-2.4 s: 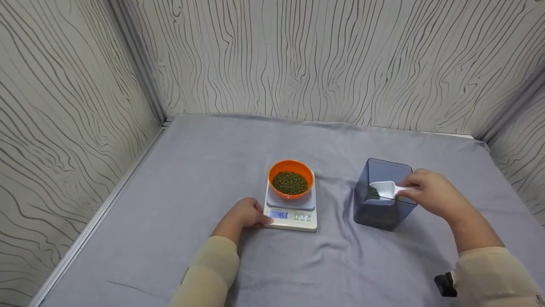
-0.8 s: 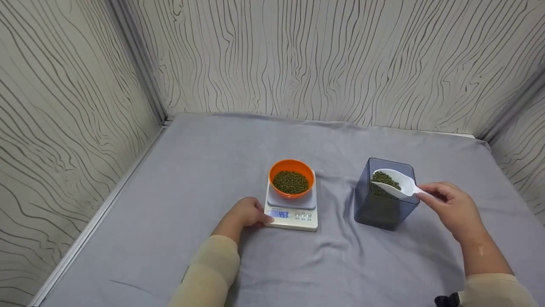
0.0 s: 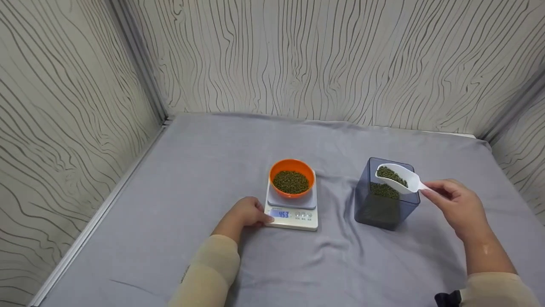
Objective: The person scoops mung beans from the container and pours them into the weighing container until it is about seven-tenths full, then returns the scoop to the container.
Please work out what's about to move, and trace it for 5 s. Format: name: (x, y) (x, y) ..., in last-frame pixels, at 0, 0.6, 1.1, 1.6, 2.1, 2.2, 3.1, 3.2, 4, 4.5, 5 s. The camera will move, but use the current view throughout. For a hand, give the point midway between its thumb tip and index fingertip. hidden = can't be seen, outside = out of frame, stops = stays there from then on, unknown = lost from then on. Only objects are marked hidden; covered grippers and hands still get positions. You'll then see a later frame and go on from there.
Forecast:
white plastic scoop: (404, 178) (358, 166) (321, 171) (313, 169) (310, 166) (310, 166) (382, 158) (386, 160) (399, 178) (392, 190) (388, 191)
right hand: (427, 195) (382, 179) (344, 180) (331, 177) (329, 175) (329, 175) (403, 167) (409, 169) (420, 185) (409, 192) (405, 194)

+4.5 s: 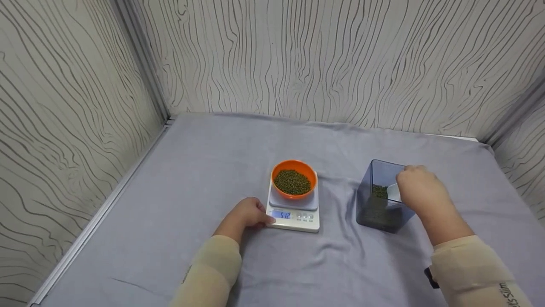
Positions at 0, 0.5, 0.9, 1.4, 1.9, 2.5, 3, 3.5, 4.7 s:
white plastic scoop: (394, 193) (391, 194) (387, 194) (384, 192) (389, 189) (396, 191) (398, 190) (403, 189) (391, 177)
right hand: (412, 194) (407, 197) (402, 201) (398, 201) (406, 199) (415, 202) (419, 204) (427, 203) (414, 192)

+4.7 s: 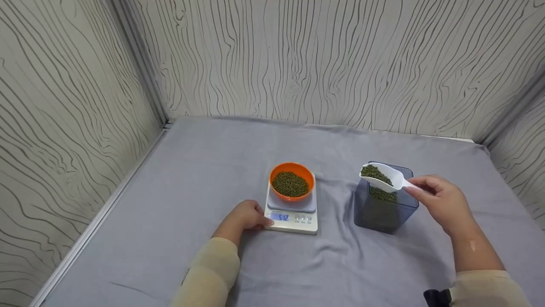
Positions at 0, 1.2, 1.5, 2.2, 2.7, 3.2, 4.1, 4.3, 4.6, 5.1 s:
white plastic scoop: (387, 178) (325, 171) (321, 170) (320, 167) (353, 165) (391, 168) (393, 194) (389, 199) (383, 200) (378, 197)
right hand: (411, 193) (345, 180) (343, 179) (342, 177) (378, 175) (415, 180) (411, 198) (406, 202) (399, 205) (394, 205)

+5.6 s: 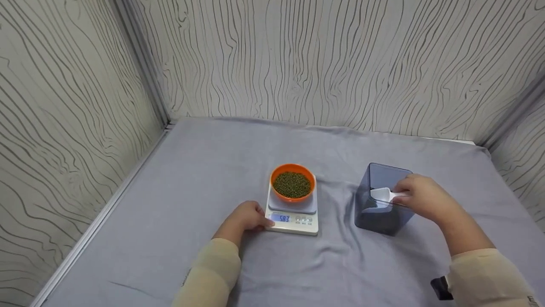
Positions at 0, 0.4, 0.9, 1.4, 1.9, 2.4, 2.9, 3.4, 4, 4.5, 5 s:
white plastic scoop: (381, 196) (389, 195) (394, 193) (398, 192) (400, 191) (401, 190) (389, 182) (346, 173) (314, 178) (308, 173) (309, 172)
right hand: (400, 205) (407, 206) (416, 205) (420, 206) (424, 207) (426, 207) (413, 197) (369, 186) (333, 185) (328, 181) (330, 181)

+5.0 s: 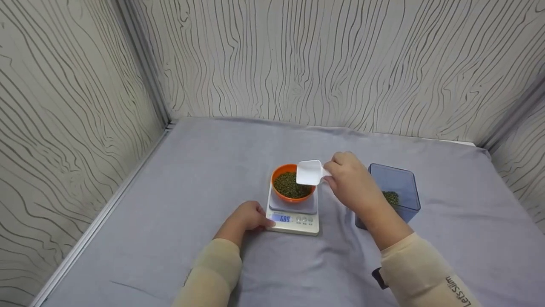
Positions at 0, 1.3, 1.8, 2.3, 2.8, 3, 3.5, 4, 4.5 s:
white plastic scoop: (311, 172) (403, 179) (395, 194) (386, 199) (381, 200) (380, 199) (382, 197) (390, 195) (396, 194)
right hand: (332, 181) (423, 187) (412, 195) (404, 203) (395, 207) (395, 207) (399, 207) (409, 205) (418, 205)

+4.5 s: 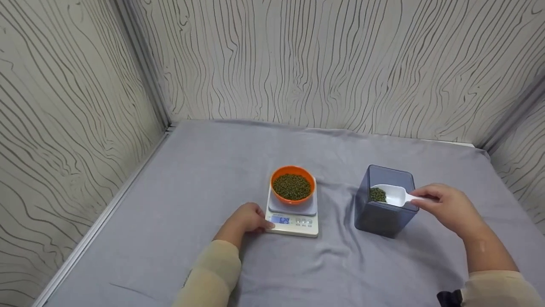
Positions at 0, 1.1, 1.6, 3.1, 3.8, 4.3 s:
white plastic scoop: (394, 195) (403, 193) (401, 190) (315, 173) (313, 174) (335, 169)
right hand: (416, 206) (426, 210) (425, 207) (335, 182) (333, 183) (358, 177)

